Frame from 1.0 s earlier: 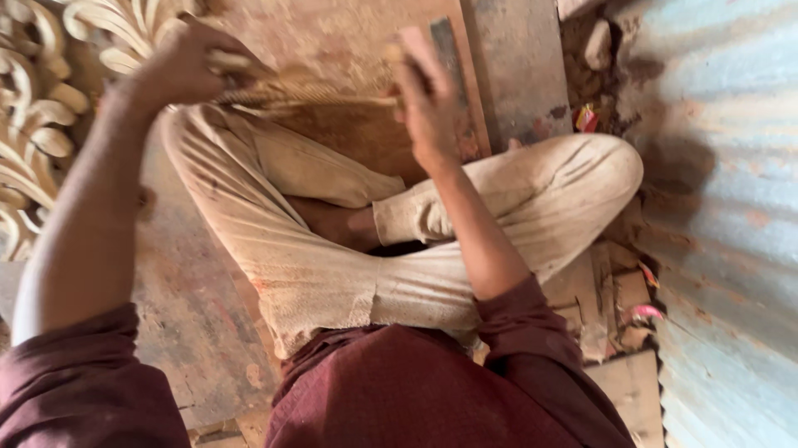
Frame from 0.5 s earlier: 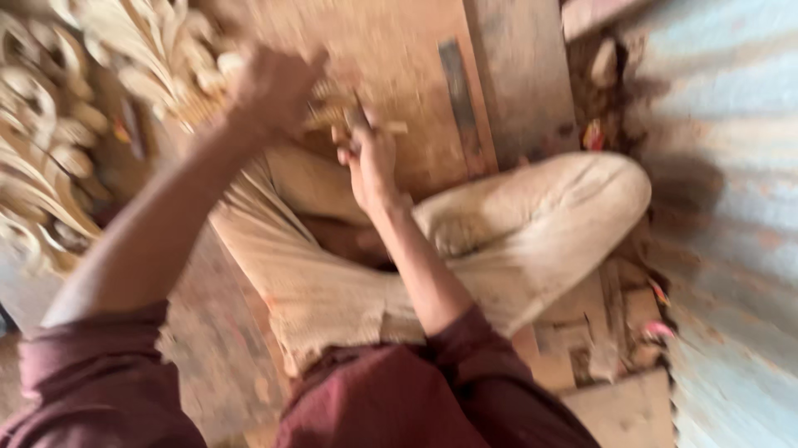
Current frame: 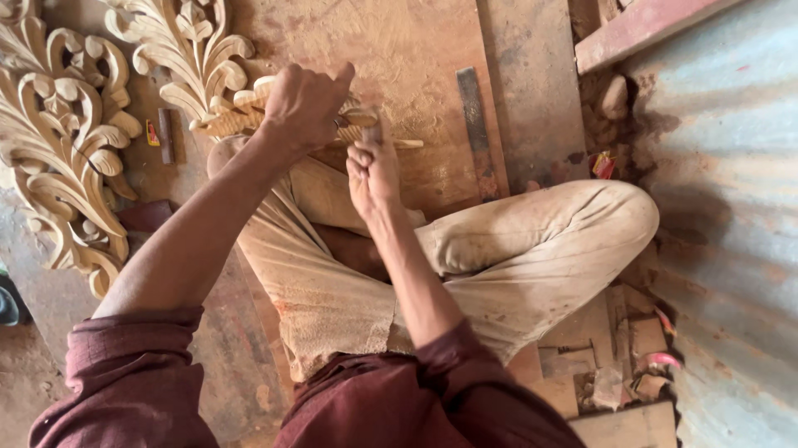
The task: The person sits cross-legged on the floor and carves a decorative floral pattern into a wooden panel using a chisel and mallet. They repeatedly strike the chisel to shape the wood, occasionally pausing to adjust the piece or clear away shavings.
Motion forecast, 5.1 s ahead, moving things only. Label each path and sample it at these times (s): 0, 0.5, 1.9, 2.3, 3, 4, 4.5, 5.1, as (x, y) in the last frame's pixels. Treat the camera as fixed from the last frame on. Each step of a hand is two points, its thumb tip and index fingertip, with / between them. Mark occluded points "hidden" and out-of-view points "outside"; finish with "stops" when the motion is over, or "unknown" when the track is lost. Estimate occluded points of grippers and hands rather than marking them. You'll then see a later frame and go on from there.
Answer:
carved wooden floral panel: (318, 122) (329, 119) (312, 114) (312, 112) (313, 109) (322, 112) (315, 109) (310, 105)
small flat sanding stick: (370, 132) (368, 130) (363, 115) (367, 122) (361, 80) (374, 97) (370, 118) (372, 88)
left hand: (326, 116)/(345, 67) (343, 106)/(340, 63) (340, 110)/(340, 54) unknown
right hand: (359, 135)/(377, 97) (358, 135)/(370, 102) (358, 126)/(381, 89) (365, 113)/(373, 87) (365, 101)/(370, 52) (368, 113)/(372, 74) (364, 116)/(364, 88) (367, 109)/(377, 74)

